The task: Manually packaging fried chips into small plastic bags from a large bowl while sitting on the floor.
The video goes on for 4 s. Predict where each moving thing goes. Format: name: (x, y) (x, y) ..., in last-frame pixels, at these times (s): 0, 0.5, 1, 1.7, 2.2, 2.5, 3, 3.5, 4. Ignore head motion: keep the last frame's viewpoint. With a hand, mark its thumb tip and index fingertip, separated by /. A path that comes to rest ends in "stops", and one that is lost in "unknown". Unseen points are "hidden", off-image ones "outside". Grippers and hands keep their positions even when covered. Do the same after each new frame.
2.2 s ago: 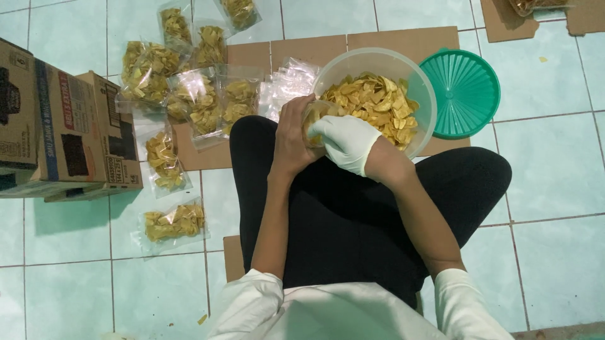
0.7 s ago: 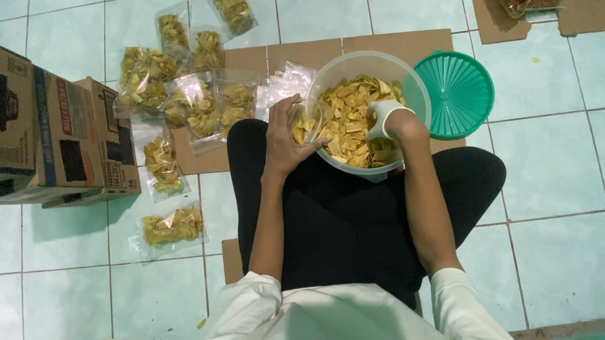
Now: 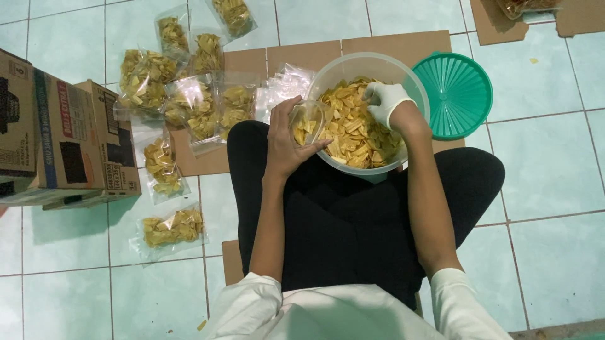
right hand: (371, 108)/(367, 102) (350, 91)/(356, 83) (320, 118)/(318, 115) (370, 124)/(379, 102) (363, 136)/(372, 122) (360, 126)/(367, 120) (354, 125)/(350, 105) (353, 118)/(347, 111) (355, 97)/(353, 87)

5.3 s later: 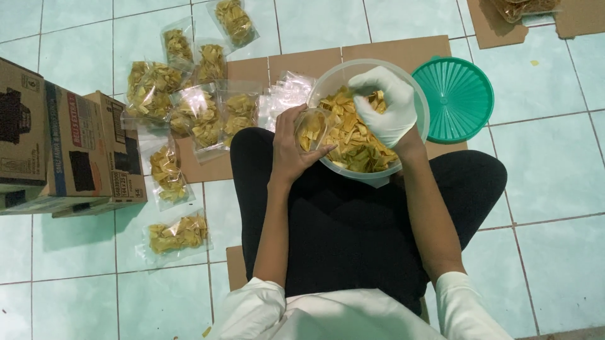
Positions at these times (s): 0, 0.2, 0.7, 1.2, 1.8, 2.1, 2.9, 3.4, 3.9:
right hand: (354, 93)/(349, 83) (338, 114)/(328, 110) (328, 127)/(314, 128) (375, 123)/(380, 104) (371, 126)/(372, 114) (369, 114)/(364, 107) (367, 95)/(357, 82) (360, 99)/(361, 93) (369, 89)/(366, 72)

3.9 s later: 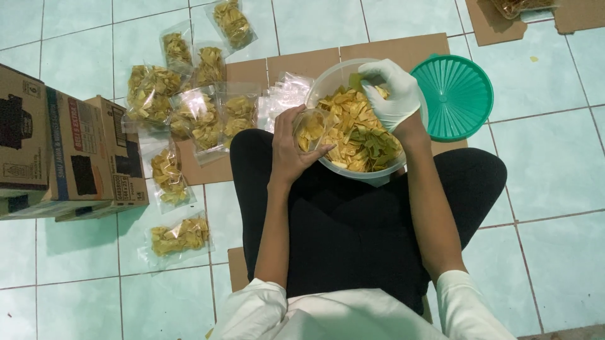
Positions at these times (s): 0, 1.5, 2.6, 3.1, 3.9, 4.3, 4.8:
handful of fried chips: (364, 86) (326, 107) hidden hidden hidden hidden hidden
right hand: (366, 88)/(362, 71) (339, 100)/(330, 92) (319, 125)/(316, 124) (349, 98)/(339, 90) (365, 130)/(368, 111) (360, 122)/(359, 114) (362, 110)/(360, 107)

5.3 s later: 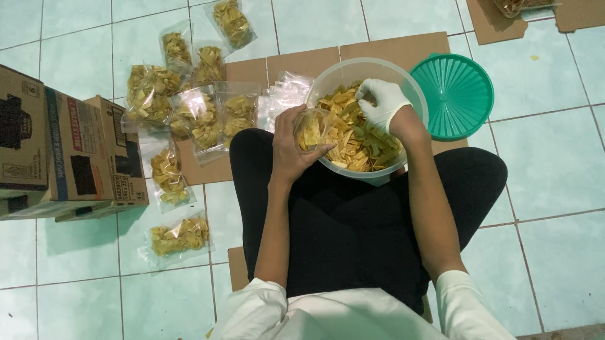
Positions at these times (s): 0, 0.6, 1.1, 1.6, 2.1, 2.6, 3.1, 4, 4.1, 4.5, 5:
clear plastic bag of chips: (312, 130) (314, 130) (311, 133) (307, 136) (303, 135) (306, 136) (318, 132) (306, 136) (305, 133) (309, 151) (302, 153)
left hand: (334, 145)/(306, 106) (335, 146)/(305, 106) (335, 143)/(300, 106) (336, 146)/(297, 109) (325, 131)/(290, 109) (339, 138)/(312, 108) (343, 157)/(308, 109) (336, 146)/(288, 109) (337, 147)/(288, 105) (321, 181)/(303, 121) (316, 164)/(296, 126)
right hand: (361, 102)/(360, 95) (355, 89)/(354, 81) (323, 132)/(316, 126) (311, 123)/(304, 121) (299, 135)/(297, 130) (311, 143)/(314, 140) (318, 154)/(321, 157) (312, 168)/(319, 161) (309, 157)/(319, 153) (318, 151)/(312, 145) (310, 142)/(307, 120)

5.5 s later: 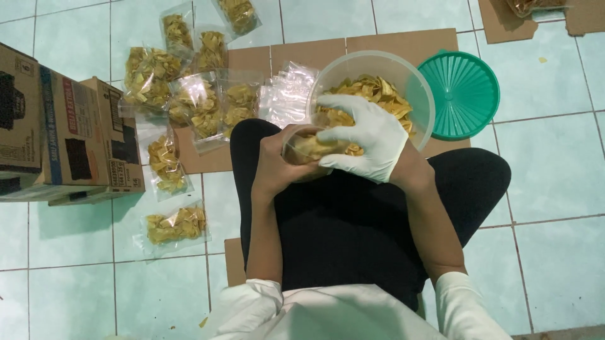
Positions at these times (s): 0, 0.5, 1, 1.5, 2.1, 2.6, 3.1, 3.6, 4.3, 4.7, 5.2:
clear plastic bag of chips: (312, 148) (316, 151) (319, 154) (318, 153) (311, 150) (314, 149) (311, 147) (310, 147) (291, 144) (280, 126) (303, 119)
left hand: (330, 165)/(318, 132) (332, 167)/(324, 135) (336, 176)/(326, 140) (334, 171)/(329, 140) (330, 163)/(320, 133) (333, 163)/(322, 134) (330, 162)/(317, 132) (334, 160)/(321, 131) (290, 126)/(289, 110) (256, 133)/(267, 96) (301, 125)/(297, 102)
right hand: (322, 165)/(319, 139) (334, 167)/(331, 149) (333, 180)/(334, 161) (345, 169)/(341, 163) (339, 167)/(326, 142) (341, 172)/(333, 152) (336, 169)/(326, 143) (335, 169)/(324, 147) (348, 104)/(352, 82) (350, 131)/(350, 122) (346, 88)/(344, 81)

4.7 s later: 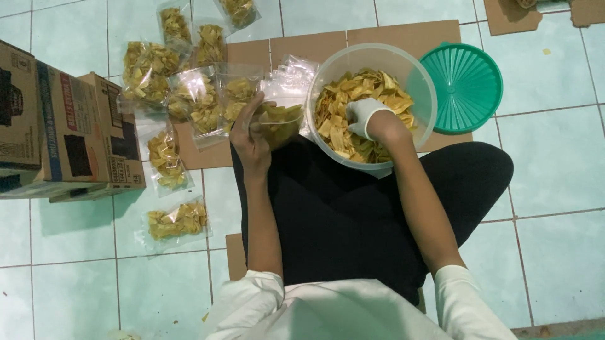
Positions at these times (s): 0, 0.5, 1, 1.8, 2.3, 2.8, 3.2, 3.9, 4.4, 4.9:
clear plastic bag of chips: (278, 123) (301, 115) (303, 120) (306, 105) (307, 104) (327, 117) (311, 99) (309, 128) (312, 123) (315, 123)
left hand: (254, 130)/(265, 93) (299, 122)/(294, 99) (318, 133)/(301, 123) (288, 98)/(285, 96) (295, 96)/(292, 97) (311, 120)/(311, 115) (325, 138)/(318, 74) (310, 84)/(313, 99) (296, 79)/(309, 88) (302, 83)/(312, 91)
right hand: (349, 128)/(350, 119) (344, 84)/(342, 77) (325, 104)/(318, 101) (314, 123)/(313, 109) (312, 148)/(311, 91) (315, 139)/(312, 101) (327, 99)/(338, 72) (333, 146)/(327, 121) (341, 129)/(345, 87) (346, 129)/(347, 97)

